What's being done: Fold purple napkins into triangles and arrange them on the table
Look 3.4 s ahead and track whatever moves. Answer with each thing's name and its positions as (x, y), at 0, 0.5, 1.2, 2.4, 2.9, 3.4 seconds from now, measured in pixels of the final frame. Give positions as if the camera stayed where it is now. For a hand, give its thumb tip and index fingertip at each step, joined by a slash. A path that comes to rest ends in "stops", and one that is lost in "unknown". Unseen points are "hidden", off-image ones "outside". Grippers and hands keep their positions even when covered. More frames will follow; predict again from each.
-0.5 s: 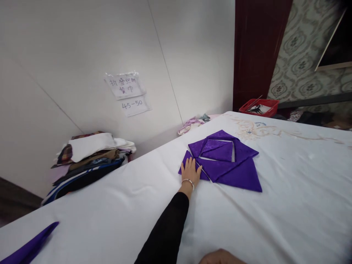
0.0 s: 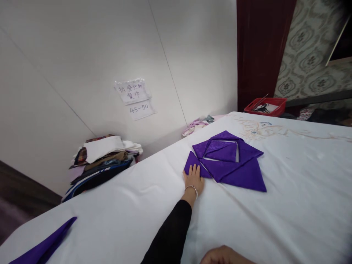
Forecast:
purple cloth napkin: (48, 244) (48, 244) (48, 244) (48, 244) (75, 231) (99, 219)
left hand: (201, 177)/(199, 166) (199, 174)/(199, 164) (196, 175)/(196, 162) outside unknown

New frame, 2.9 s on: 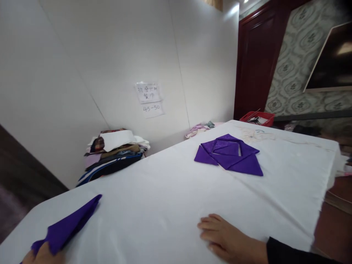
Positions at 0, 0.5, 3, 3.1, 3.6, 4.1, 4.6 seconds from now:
purple cloth napkin: (92, 212) (114, 203) (184, 222) (183, 222) (188, 227) (191, 232) (198, 261)
right hand: (212, 249)/(201, 245) (212, 245)/(200, 242) (255, 164)/(255, 157) (247, 169)/(244, 161) (245, 173)/(240, 167) unknown

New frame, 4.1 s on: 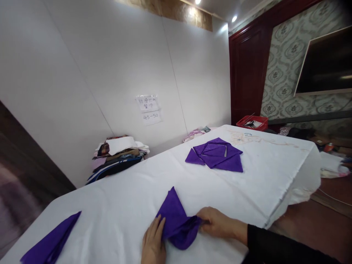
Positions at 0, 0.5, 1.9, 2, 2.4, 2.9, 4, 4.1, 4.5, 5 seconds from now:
purple cloth napkin: (177, 220) (172, 232) (185, 232) (186, 232) (185, 232) (189, 231) (187, 230) (188, 228) (197, 224) (191, 229)
left hand: (156, 242)/(165, 219) (145, 229)/(147, 223) (148, 218)/(149, 219) (155, 232)/(156, 230) (164, 253)/(163, 242) (164, 255)/(167, 251) (194, 249)/(186, 227) (188, 252)/(182, 232) (165, 257)/(171, 250) (144, 263)/(145, 262)

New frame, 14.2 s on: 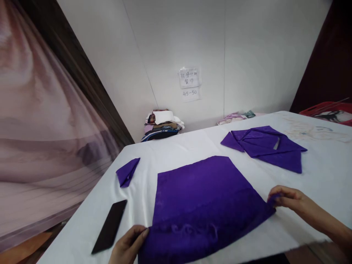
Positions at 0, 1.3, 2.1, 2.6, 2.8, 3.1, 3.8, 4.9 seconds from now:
purple cloth napkin: (203, 207) (200, 186) (199, 185) (196, 179) (194, 162) (194, 156) (196, 185) (203, 186)
right hand: (273, 198)/(270, 199) (229, 158)/(228, 156) (245, 190)/(240, 178) (240, 176)/(229, 174) (233, 150)/(225, 149) (242, 150)/(230, 148) (228, 189)/(220, 179) (209, 187)/(207, 175)

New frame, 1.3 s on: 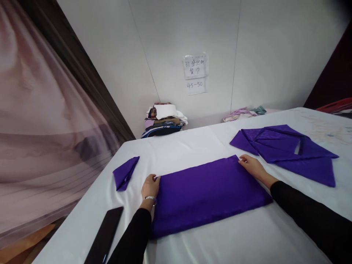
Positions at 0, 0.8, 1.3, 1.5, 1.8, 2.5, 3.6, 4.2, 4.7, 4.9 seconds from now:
purple cloth napkin: (206, 193) (206, 194) (202, 187) (201, 168) (203, 163) (203, 195) (210, 194) (206, 194) (197, 194) (199, 189)
left hand: (158, 177)/(156, 177) (165, 237)/(166, 216) (159, 211)/(170, 198) (151, 176)/(159, 166) (143, 188)/(155, 175) (176, 222)/(176, 205) (187, 206)/(181, 191) (192, 218)/(186, 200) (182, 200)/(180, 187) (192, 185)/(188, 175)
right hand: (240, 161)/(238, 159) (263, 204)/(254, 187) (255, 185)/(241, 182) (250, 155)/(238, 154) (265, 158)/(248, 154) (243, 204)/(232, 190) (217, 196)/(214, 181) (218, 214)/(213, 196) (218, 194)/(216, 177) (196, 189)/(195, 175)

